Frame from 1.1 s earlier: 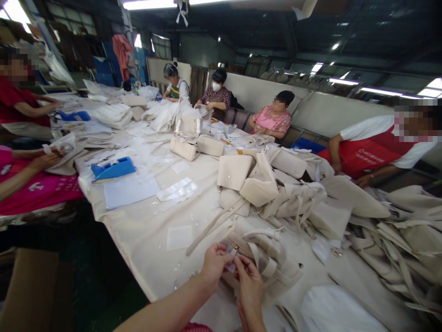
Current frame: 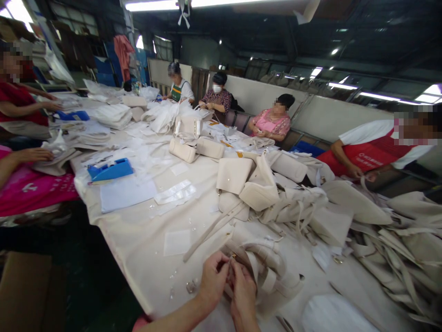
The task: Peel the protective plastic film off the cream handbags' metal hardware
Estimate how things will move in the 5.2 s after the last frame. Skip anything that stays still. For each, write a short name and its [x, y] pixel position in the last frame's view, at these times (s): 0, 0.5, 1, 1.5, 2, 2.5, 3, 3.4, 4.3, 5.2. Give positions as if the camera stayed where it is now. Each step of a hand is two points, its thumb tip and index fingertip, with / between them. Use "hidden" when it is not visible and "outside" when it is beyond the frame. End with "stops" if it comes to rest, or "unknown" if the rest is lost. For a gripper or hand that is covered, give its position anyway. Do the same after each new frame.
cream handbag: [254, 263] [257, 265] [253, 260] [255, 264] [257, 266] [256, 274] [259, 268] [257, 267] [258, 267] [261, 270]
small translucent wrapping sheet: [229, 264] [230, 262] [236, 257] [236, 254] [239, 253] [234, 254] [231, 262] [231, 263] [232, 264] [228, 267]
strip of clear tape: hidden hidden hidden outside outside outside [235, 262] [234, 262] hidden hidden
left hand: [230, 264]/[231, 268] [230, 267]/[235, 275] [244, 260]/[234, 267] [243, 258]/[234, 255] [244, 257]/[235, 254] [239, 255]/[234, 265] [233, 261]/[232, 274] [231, 264]/[231, 274] [233, 263]/[234, 267] [234, 267]/[225, 260]
right hand: [232, 259]/[230, 265] [233, 255]/[232, 269] [237, 253]/[236, 266] outside outside unknown

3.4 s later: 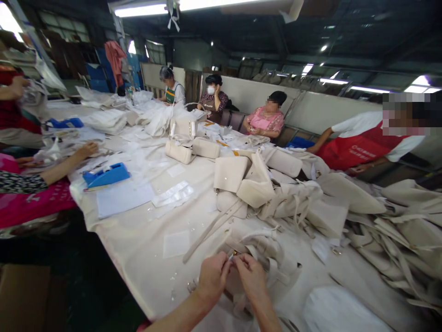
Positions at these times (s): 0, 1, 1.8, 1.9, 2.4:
left hand: [229, 261]/[230, 271] [231, 260]/[232, 264] [232, 264]/[224, 258] stops
right hand: [234, 256]/[232, 264] [232, 258]/[232, 270] [230, 257]/[227, 256] [231, 258]/[226, 256] [231, 257]/[221, 252]

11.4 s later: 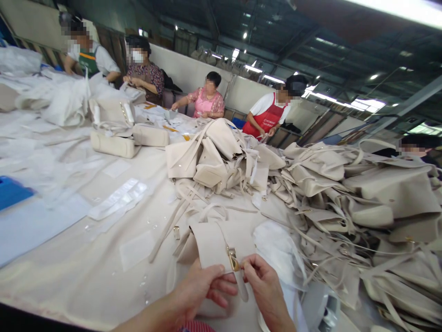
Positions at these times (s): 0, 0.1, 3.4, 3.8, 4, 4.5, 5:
cream handbag: [220, 254] [219, 255] [219, 270] [220, 273] [220, 276] [218, 274] [211, 260]
left hand: [227, 266]/[231, 265] [225, 269]/[230, 271] [208, 285]/[211, 292] [207, 305]/[204, 315] [217, 302]/[207, 291] [192, 279]/[196, 275] [251, 272]/[251, 274]
right hand: [243, 262]/[243, 271] [238, 264]/[240, 271] [214, 275]/[210, 264] [214, 277]/[211, 267] [213, 270]/[214, 266] [208, 269]/[206, 268] [188, 292]/[178, 280]

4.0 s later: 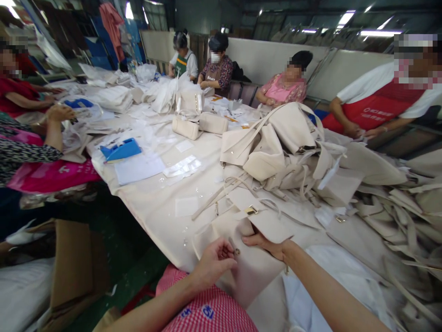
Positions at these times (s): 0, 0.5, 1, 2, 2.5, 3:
cream handbag: [247, 249] [246, 247] [242, 232] [238, 227] [234, 226] [232, 225]
scrap of clear protective film: hidden hidden hidden [291, 262] [289, 269] [303, 276]
left hand: [239, 266]/[231, 254] [221, 233]/[225, 233] [285, 269]/[283, 265] [280, 263]/[278, 272] [278, 260]/[276, 269] [275, 261]/[274, 268]
right hand: [241, 240]/[243, 239] [237, 238]/[235, 237] [216, 243]/[209, 229] [297, 269]/[289, 267] [293, 268]/[285, 277] [308, 274]/[302, 289]

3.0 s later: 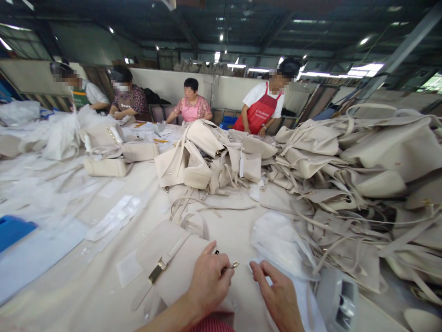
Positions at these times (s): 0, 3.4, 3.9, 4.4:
cream handbag: [180, 263] [197, 265] [182, 228] [192, 238]
left hand: [226, 271]/[226, 281] [215, 210]/[207, 219] [199, 211]/[201, 215] [201, 225]/[206, 230]

